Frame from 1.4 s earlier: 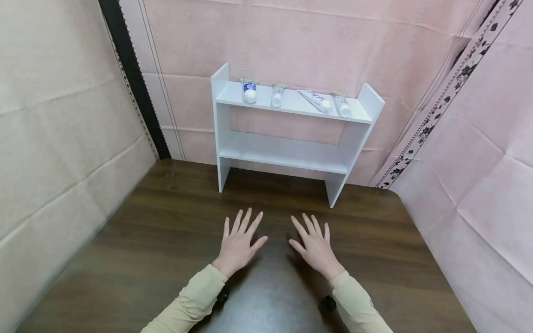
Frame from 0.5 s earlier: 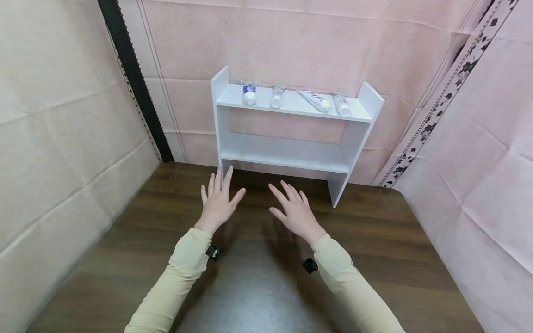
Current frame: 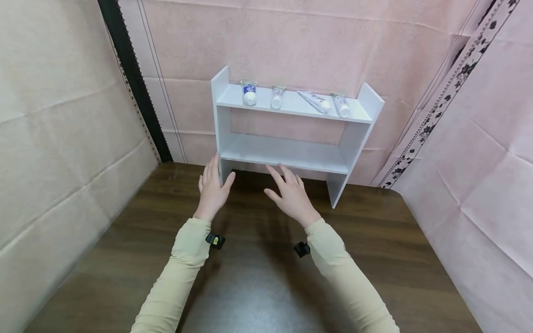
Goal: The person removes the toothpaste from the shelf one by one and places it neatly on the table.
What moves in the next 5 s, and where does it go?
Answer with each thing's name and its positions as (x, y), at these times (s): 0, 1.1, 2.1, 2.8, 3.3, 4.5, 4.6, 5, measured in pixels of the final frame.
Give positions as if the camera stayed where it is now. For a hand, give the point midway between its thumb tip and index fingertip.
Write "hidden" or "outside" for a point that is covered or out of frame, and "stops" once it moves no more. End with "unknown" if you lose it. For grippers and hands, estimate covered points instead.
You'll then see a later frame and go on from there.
left hand: (224, 163) (206, 122) (218, 81) (217, 84) stops
right hand: (265, 178) (258, 140) (244, 115) (243, 99) stops

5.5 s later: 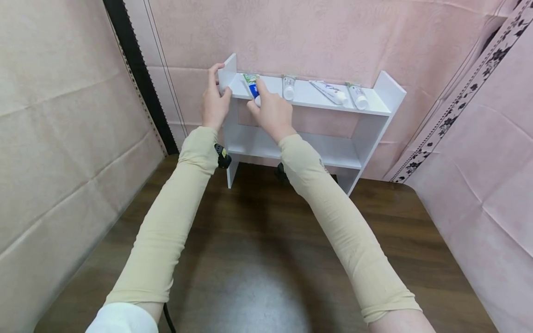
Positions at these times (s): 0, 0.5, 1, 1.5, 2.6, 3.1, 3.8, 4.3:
blue and green Crest toothpaste tube: (253, 89) (253, 91) (254, 92) (255, 97) (261, 112) (263, 117) (257, 140) (259, 157)
right hand: (252, 92) (253, 94) (254, 98) (255, 103) (262, 125) (265, 131) (262, 150) (263, 164)

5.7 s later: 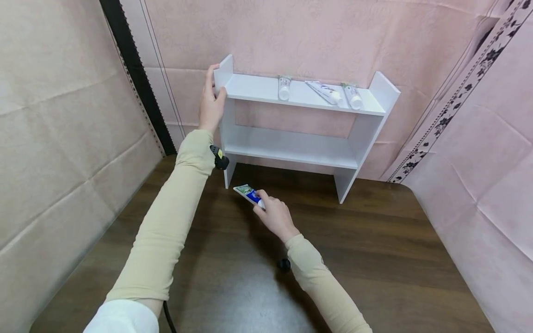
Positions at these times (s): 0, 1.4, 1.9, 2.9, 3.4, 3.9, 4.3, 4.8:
blue and green Crest toothpaste tube: (252, 196) (246, 216) (244, 219) (245, 219) (245, 219) (243, 221) (244, 224) (243, 226)
right hand: (253, 200) (247, 225) (241, 230) (242, 231) (243, 231) (241, 231) (241, 224) (253, 187)

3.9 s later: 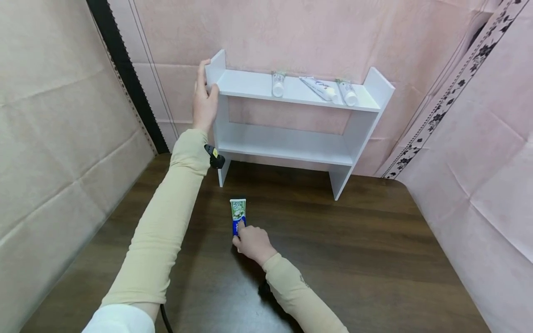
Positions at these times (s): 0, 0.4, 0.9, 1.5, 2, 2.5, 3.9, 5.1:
slim white toothpaste tube with green end: (277, 84) (277, 84) (277, 84) (277, 84) (277, 84) (277, 84) (271, 87) (264, 90)
right hand: (235, 230) (236, 224) (247, 186) (260, 148) (261, 111) (268, 90) (269, 94) (269, 96)

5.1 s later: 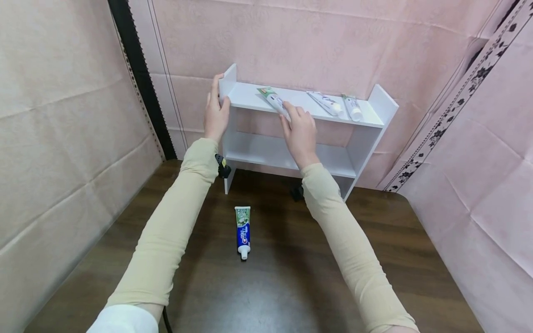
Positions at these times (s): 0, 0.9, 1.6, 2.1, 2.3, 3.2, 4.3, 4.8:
slim white toothpaste tube with green end: (274, 102) (274, 115) (271, 129) (267, 134) (264, 141) (269, 174) (279, 213) (275, 220)
right hand: (280, 108) (278, 130) (276, 143) (277, 147) (276, 154) (279, 183) (282, 216) (276, 227)

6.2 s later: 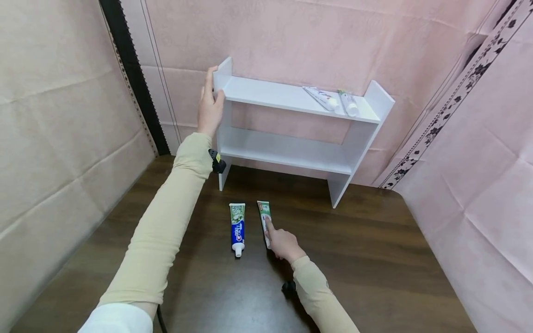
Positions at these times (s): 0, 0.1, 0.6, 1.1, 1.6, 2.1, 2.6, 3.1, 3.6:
right hand: (262, 227) (262, 227) (263, 227) (262, 226) (269, 214) (284, 170) (311, 110) (313, 101) (323, 102)

